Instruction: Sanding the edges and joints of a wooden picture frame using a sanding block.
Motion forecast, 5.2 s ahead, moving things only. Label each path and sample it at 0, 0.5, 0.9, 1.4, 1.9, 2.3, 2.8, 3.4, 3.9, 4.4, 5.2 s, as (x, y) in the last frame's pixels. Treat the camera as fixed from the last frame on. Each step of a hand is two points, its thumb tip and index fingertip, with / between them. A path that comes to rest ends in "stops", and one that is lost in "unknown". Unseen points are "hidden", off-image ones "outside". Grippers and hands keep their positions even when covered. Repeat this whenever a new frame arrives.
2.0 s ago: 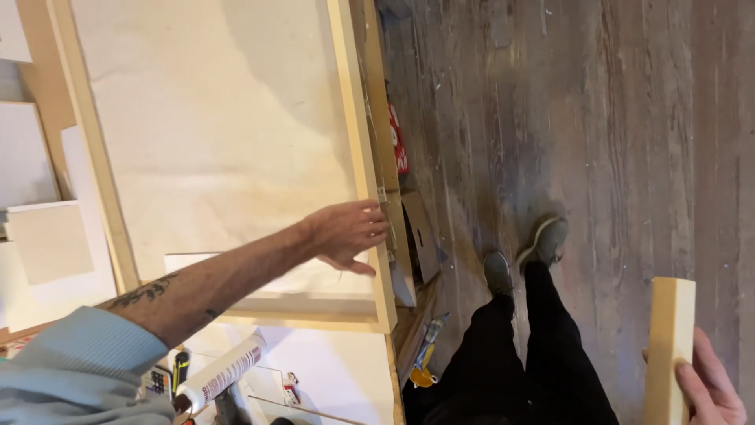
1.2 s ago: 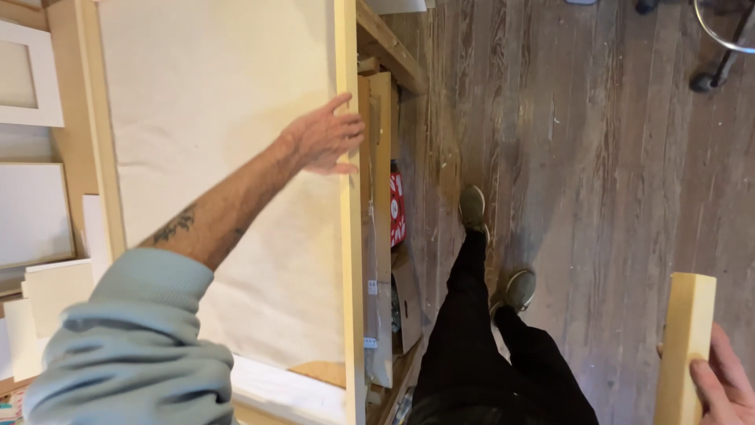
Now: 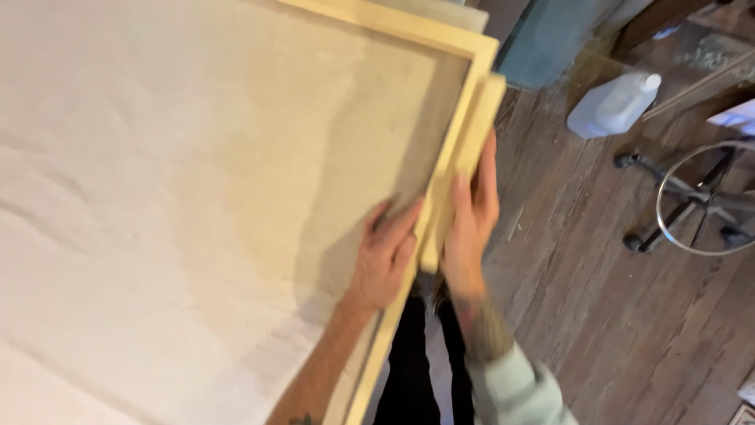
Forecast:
wooden sanding block: (462, 172) (468, 197) (514, 105) (543, 95) (517, 144) (538, 79) (529, 109) (429, 291) (428, 295) (441, 286) (446, 258)
large wooden picture frame: (383, 336) (393, 338) (398, 342) stops
left hand: (411, 234)/(418, 201) (408, 245)/(423, 210) (415, 248)/(431, 219) (419, 261)/(434, 232) (422, 263)/(437, 232) (418, 260)/(435, 230) (421, 264)/(432, 233) (419, 256)/(430, 223) (423, 266)/(435, 232) (420, 253)/(432, 220) (419, 242)/(427, 204)
right hand: (455, 187)/(482, 148) (453, 211)/(495, 172) (493, 140)/(529, 89) (534, 110)/(573, 67) (504, 161)/(548, 114) (504, 121)/(535, 68) (515, 129)/(552, 88) (443, 271)/(473, 230) (443, 264)/(467, 225) (440, 282)/(470, 246) (435, 265)/(456, 229)

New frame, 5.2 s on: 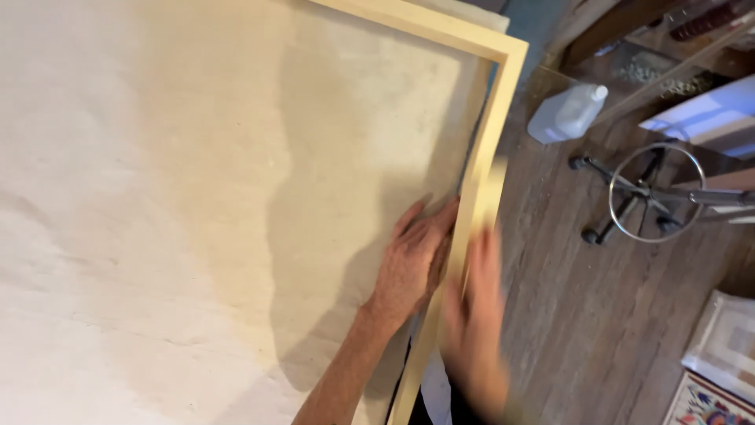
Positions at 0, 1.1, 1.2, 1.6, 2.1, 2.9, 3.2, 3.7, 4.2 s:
wooden sanding block: (475, 250) (445, 309) (467, 243) (421, 330) (409, 338) (447, 243) (447, 213) (448, 197) (454, 183)
left hand: (446, 239)/(455, 199) (444, 228)/(452, 191) (435, 245)/(443, 209) (397, 340)/(402, 299) (387, 331)/(396, 294) (387, 328)/(396, 294) (390, 322)/(398, 290) stops
right hand: (462, 260)/(485, 220) (446, 294)/(468, 253) (464, 253)/(490, 209) (430, 314)/(454, 270) (408, 317)/(423, 277) (441, 258)/(465, 218) (437, 238)/(465, 202) (434, 206)/(445, 170) (438, 197)/(455, 171)

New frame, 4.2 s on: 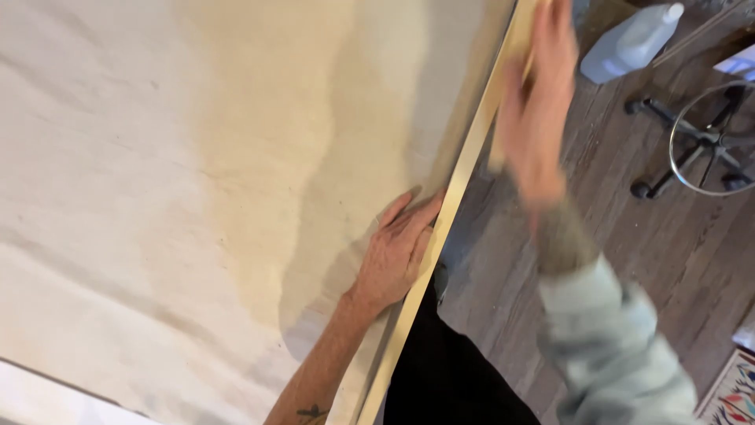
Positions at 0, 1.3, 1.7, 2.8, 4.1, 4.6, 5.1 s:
wooden sanding block: (521, 65) (430, 288) (460, 244) (464, 206) (482, 168) (455, 225) (419, 284)
left hand: (429, 229)/(440, 193) (420, 219)/(431, 186) (379, 344)/(387, 304) (381, 344)/(389, 304) (390, 330)/(397, 293) (387, 327)/(395, 291) (382, 331)/(392, 297)
right hand: (499, 90)/(526, 44) (420, 287)/(447, 247) (463, 248)/(490, 211) (452, 211)/(472, 177) (477, 180)/(513, 140) (445, 237)/(468, 202) (411, 291)/(432, 261)

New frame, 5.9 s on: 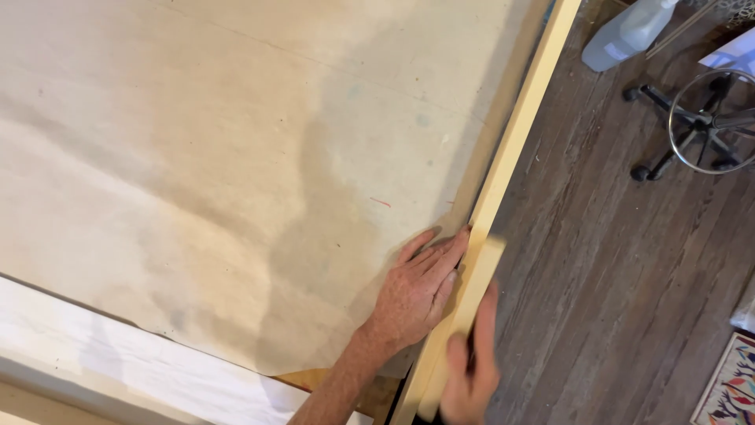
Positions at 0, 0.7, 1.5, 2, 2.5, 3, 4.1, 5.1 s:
wooden sanding block: (460, 328) (516, 155) (451, 333) (471, 282) (479, 278) (481, 283) (439, 402) (409, 393)
left hand: (451, 276)/(461, 231) (445, 274)/(457, 236) (443, 271)/(453, 230) (445, 266)/(454, 223) (448, 270)/(460, 223) (446, 271)/(460, 227) outside outside
right hand: (470, 309)/(499, 265) (500, 181)/(528, 137) (455, 311)/(480, 269) (476, 266)/(505, 221) (470, 284)/(495, 245) (476, 280)/(498, 240) (444, 419)/(461, 371) (408, 403)/(426, 378)

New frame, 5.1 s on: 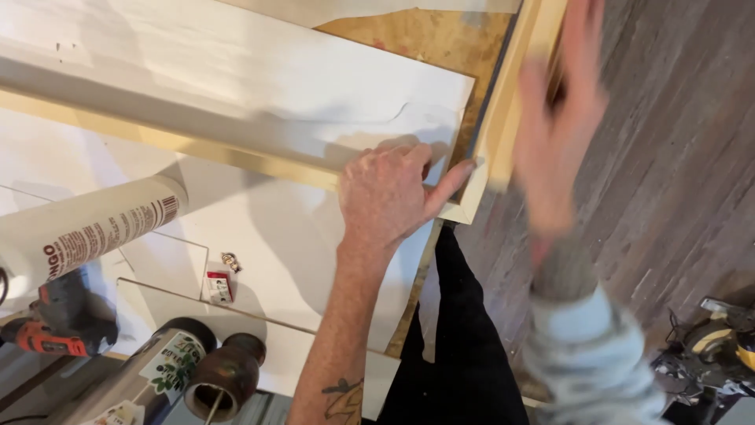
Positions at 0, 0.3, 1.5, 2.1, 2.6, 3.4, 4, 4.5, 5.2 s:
wooden sanding block: (526, 73) (477, 233) (546, 27) (519, 153) (546, 76) outside outside outside outside
left hand: (471, 166)/(421, 173) (466, 162)/(412, 173) (473, 163)/(419, 171) (473, 156)/(422, 166) (479, 150)/(432, 149) (480, 162)/(428, 169) (484, 156)/(432, 162) (479, 158)/(431, 155) (471, 165)/(426, 163)
right hand: (524, 90)/(559, 31) (467, 229)/(497, 185) (541, 54)/outside (506, 151)/(535, 92) (547, 67)/(593, 1) outside outside outside outside

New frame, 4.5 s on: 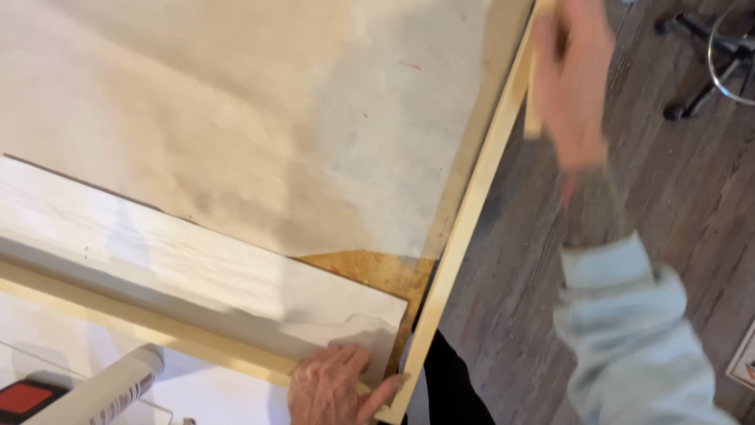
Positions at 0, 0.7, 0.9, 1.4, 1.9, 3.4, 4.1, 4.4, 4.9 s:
wooden sanding block: (545, 47) (500, 179) (490, 205) (463, 237) (428, 341) (409, 382) (425, 325) (395, 402) (394, 414)
left hand: (395, 378)/(359, 368) (391, 379)/(356, 373) (390, 379)/(354, 372) (391, 376)/(351, 377) (385, 374)/(346, 376) (380, 383)/(352, 373) (379, 383)/(348, 373) (378, 379)/(341, 375) (380, 378)/(348, 370)
right hand: (534, 53)/(546, 4) (496, 184)/(525, 144) (489, 218)/(517, 178) (456, 250)/(481, 209) (435, 318)/(445, 281) (409, 375)/(439, 329) (412, 338)/(438, 307) (390, 393)/(417, 362) (396, 395)/(421, 357)

